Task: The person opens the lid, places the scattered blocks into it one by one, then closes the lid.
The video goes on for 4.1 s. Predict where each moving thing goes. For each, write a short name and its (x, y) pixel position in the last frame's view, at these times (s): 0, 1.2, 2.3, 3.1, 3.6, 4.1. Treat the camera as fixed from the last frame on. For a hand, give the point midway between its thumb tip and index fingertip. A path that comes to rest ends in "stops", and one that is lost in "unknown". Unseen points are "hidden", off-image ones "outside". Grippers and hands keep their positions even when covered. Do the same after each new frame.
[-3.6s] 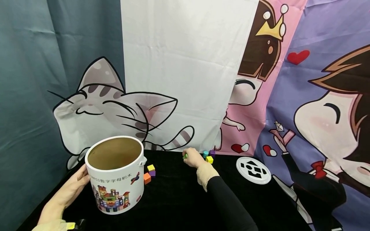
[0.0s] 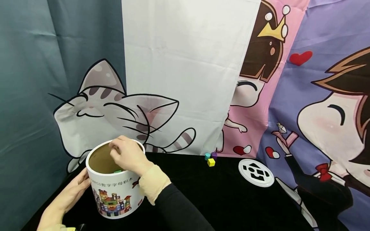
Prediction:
yellow cube block: (211, 162) hidden hidden (177, 150) (150, 142) (119, 148)
right hand: (110, 149) (208, 160) (211, 167) (174, 152) (147, 143) (114, 149)

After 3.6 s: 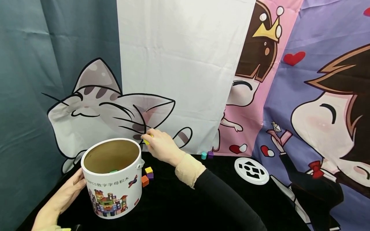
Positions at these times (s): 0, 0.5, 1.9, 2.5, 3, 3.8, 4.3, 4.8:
yellow cube block: (146, 142) (115, 148) (110, 162) hidden hidden hidden hidden hidden
right hand: (144, 142) (110, 149) (106, 165) (107, 158) (130, 143) (193, 155) (202, 157) (202, 160)

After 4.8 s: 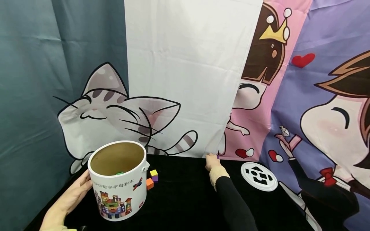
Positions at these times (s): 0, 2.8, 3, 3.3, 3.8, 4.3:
teal cylinder block: hidden (136, 149) (131, 150) (116, 154) (117, 160) hidden
right hand: (207, 164) (131, 150) (126, 150) (112, 156) (114, 163) (113, 162)

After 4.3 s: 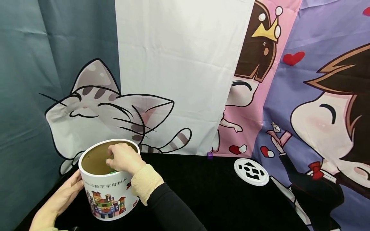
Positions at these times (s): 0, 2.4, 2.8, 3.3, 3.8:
right hand: (105, 161) (207, 158) (208, 158) (208, 164) (205, 161)

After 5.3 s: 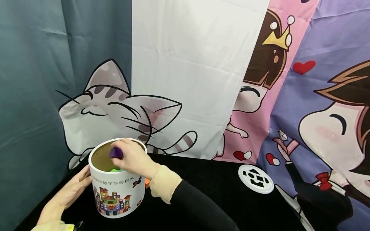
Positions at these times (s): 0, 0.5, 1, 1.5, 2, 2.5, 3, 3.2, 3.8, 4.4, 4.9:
purple block: (116, 153) (114, 156) (116, 164) hidden hidden hidden hidden hidden hidden hidden hidden
orange block: (147, 183) (147, 183) (147, 183) (147, 183) (147, 183) (147, 183) (147, 183) (147, 183) (148, 181) (148, 181) (157, 173)
right hand: (111, 153) (110, 159) (114, 166) (114, 166) (113, 165) (114, 156) (147, 142) (154, 151) (146, 182) (147, 186) (153, 176)

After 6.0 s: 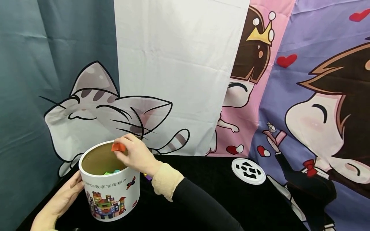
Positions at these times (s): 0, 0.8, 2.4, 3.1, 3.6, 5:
orange block: (119, 148) (111, 158) hidden hidden hidden hidden
right hand: (113, 148) (106, 164) (104, 162) (130, 143) (148, 164) (149, 182)

